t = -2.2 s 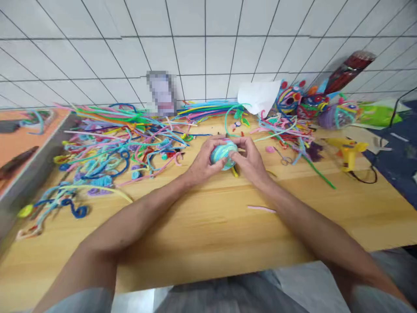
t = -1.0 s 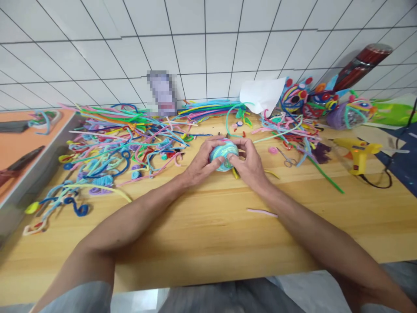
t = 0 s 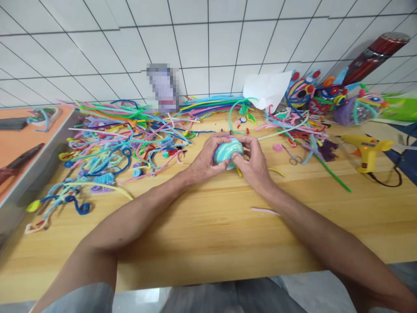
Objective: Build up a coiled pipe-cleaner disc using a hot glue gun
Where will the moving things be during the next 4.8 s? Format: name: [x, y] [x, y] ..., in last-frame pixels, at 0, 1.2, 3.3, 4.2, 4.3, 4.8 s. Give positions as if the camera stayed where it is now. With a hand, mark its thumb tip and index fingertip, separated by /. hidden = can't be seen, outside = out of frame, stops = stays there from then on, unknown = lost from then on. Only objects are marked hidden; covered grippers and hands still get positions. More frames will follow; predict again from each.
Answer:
yellow hot glue gun: [367, 148] [367, 148] [383, 136] [274, 155] stops
right hand: [232, 155]/[237, 141] [233, 149]/[237, 139] [363, 131]/[351, 133] [264, 161]/[260, 167] [264, 161]/[260, 167] [262, 163]/[261, 172]

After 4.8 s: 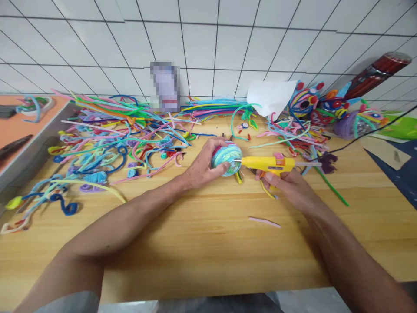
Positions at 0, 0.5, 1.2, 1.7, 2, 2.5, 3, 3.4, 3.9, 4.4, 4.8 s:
left hand: [229, 165]/[228, 146] [228, 164]/[229, 159] [228, 165]/[230, 159] [229, 165]/[229, 159] [229, 164]/[229, 159] [229, 164]/[228, 160] [229, 164]/[229, 159] [229, 164]/[229, 159] [228, 164]/[228, 159] [228, 164]/[230, 162] [228, 163]/[229, 163]
right hand: [263, 173]/[260, 181] [262, 174]/[257, 182] [262, 173]/[258, 182] [261, 172]/[260, 181] [261, 172]/[265, 185] [257, 174]/[264, 184] [257, 175]/[268, 186] [257, 176]/[259, 180] [257, 176]/[257, 177] unknown

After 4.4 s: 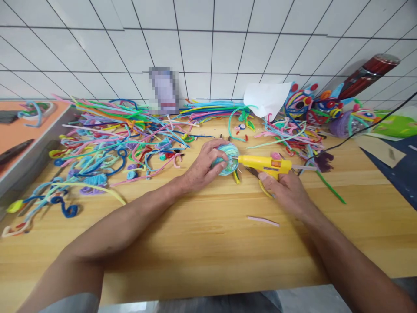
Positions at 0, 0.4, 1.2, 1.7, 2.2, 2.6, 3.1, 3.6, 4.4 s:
yellow hot glue gun: [268, 166] [270, 165] [270, 164] [362, 146] [369, 166] [361, 165] stops
small metal scissors: hidden hidden hidden [288, 165] [288, 165] [288, 165] [288, 165] [288, 165] [274, 161]
left hand: [225, 164]/[228, 162] [225, 163]/[227, 163] [225, 163]/[227, 163] [223, 161]/[225, 163] [224, 163]/[226, 163] [224, 162]/[227, 164] [224, 162]/[227, 163] [223, 162]/[225, 163] [224, 163]/[225, 152]

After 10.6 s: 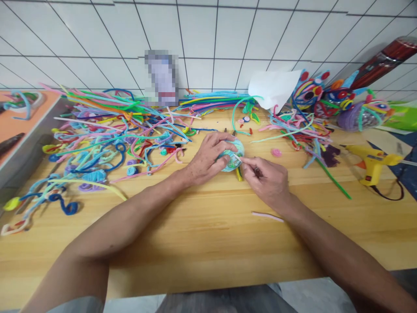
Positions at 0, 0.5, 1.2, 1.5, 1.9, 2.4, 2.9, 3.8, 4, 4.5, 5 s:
left hand: [228, 156]/[236, 152] [228, 156]/[237, 152] [232, 158]/[237, 137] [233, 158]/[234, 137] [234, 161]/[235, 137] stops

